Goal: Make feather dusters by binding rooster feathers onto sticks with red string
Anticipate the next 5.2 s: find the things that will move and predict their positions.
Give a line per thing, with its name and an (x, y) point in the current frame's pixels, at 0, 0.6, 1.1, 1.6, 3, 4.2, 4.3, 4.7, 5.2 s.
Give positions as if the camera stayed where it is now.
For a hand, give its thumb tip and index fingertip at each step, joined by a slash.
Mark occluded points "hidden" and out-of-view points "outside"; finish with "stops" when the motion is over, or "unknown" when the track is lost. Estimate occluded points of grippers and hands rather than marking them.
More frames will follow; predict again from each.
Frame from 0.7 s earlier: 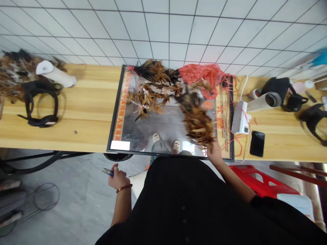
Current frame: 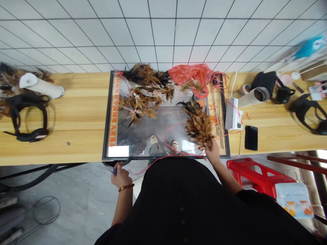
brown and black feather duster: (198, 124) (214, 124) (209, 124) (155, 166) (219, 95) (226, 97) (226, 97) (198, 95) (147, 84)
blue thread snips: (112, 170) (145, 155) hidden hidden (188, 144) (168, 128) stops
length of red string: (171, 146) (177, 156) (192, 155) (202, 153) (202, 153) (202, 153) (202, 153) (202, 153) (195, 152)
left hand: (119, 165)/(120, 163) (149, 153)/(150, 150) (167, 155)/(166, 145) (152, 178)/(156, 175) (194, 152)/(192, 151) (176, 135)/(176, 131) (181, 130)/(182, 129) (185, 129)/(183, 131) (126, 105)/(129, 106)
right hand: (207, 143)/(208, 137) (212, 152)/(213, 143) (214, 147)/(215, 140) (180, 155)/(170, 151) (214, 114)/(223, 106) unknown

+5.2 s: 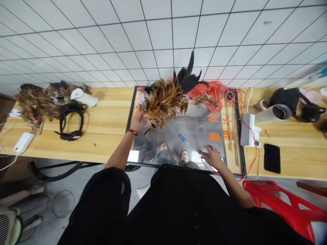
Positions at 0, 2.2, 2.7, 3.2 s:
brown and black feather duster: (166, 99) (165, 98) (188, 108) (161, 91)
length of red string: (207, 165) (243, 149) stops
left hand: (147, 116)/(149, 117) (164, 121)/(165, 127) (183, 138)/(183, 133) (146, 93)/(146, 86)
right hand: (202, 156)/(203, 147) (181, 118)/(182, 112) (183, 112)/(184, 107) (192, 138)/(194, 133)

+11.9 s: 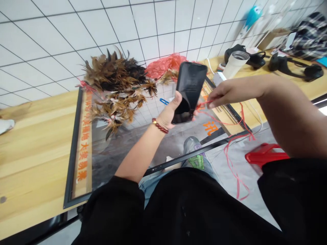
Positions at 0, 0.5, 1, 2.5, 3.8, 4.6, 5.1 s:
black smartphone: (189, 93) (133, 102) (144, 112) (153, 113) (152, 113) (153, 113) (144, 117)
length of red string: (225, 126) (213, 93) (203, 66) (201, 80) stops
left hand: (169, 90)/(197, 96) (115, 100)/(140, 98) (123, 109)/(152, 107) (137, 110)/(160, 107) (138, 109)/(161, 107) (138, 109)/(161, 107) (129, 114)/(151, 110)

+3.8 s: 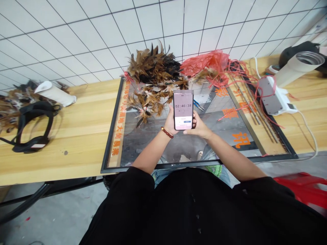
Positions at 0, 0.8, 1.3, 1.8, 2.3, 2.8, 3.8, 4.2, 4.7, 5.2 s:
black smartphone: (183, 111) (183, 111) (175, 113) (176, 112) (176, 112) (176, 112) (91, 138) (92, 140) (95, 141) (95, 141)
left hand: (170, 105)/(192, 106) (170, 104)/(192, 106) (161, 108)/(182, 107) (162, 107)/(182, 107) (162, 107)/(183, 107) (162, 106)/(183, 107) (73, 131)/(99, 135) unknown
right hand: (184, 134)/(186, 110) (184, 133)/(186, 110) (188, 127)/(184, 108) (187, 128)/(183, 111) (187, 129)/(183, 112) (187, 130)/(184, 112) (188, 128)/(182, 116) (188, 127)/(182, 117) (188, 126)/(183, 117) (188, 122)/(183, 115)

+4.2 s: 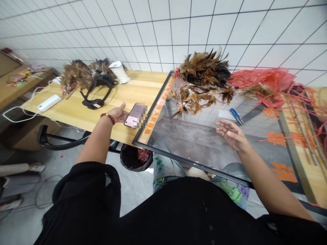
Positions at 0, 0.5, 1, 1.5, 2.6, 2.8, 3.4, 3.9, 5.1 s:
length of red string: (304, 109) (304, 109) (304, 109) (304, 109) (304, 109) (304, 109) (304, 109) (292, 100) (244, 130)
right hand: (226, 132)/(221, 121) (226, 131)/(221, 122) (228, 128)/(222, 120) (232, 125)/(223, 120) (253, 115)/(250, 114) (221, 105)/(218, 105) (216, 104)/(216, 99) (266, 103)/(267, 100) (288, 139)/(285, 137)

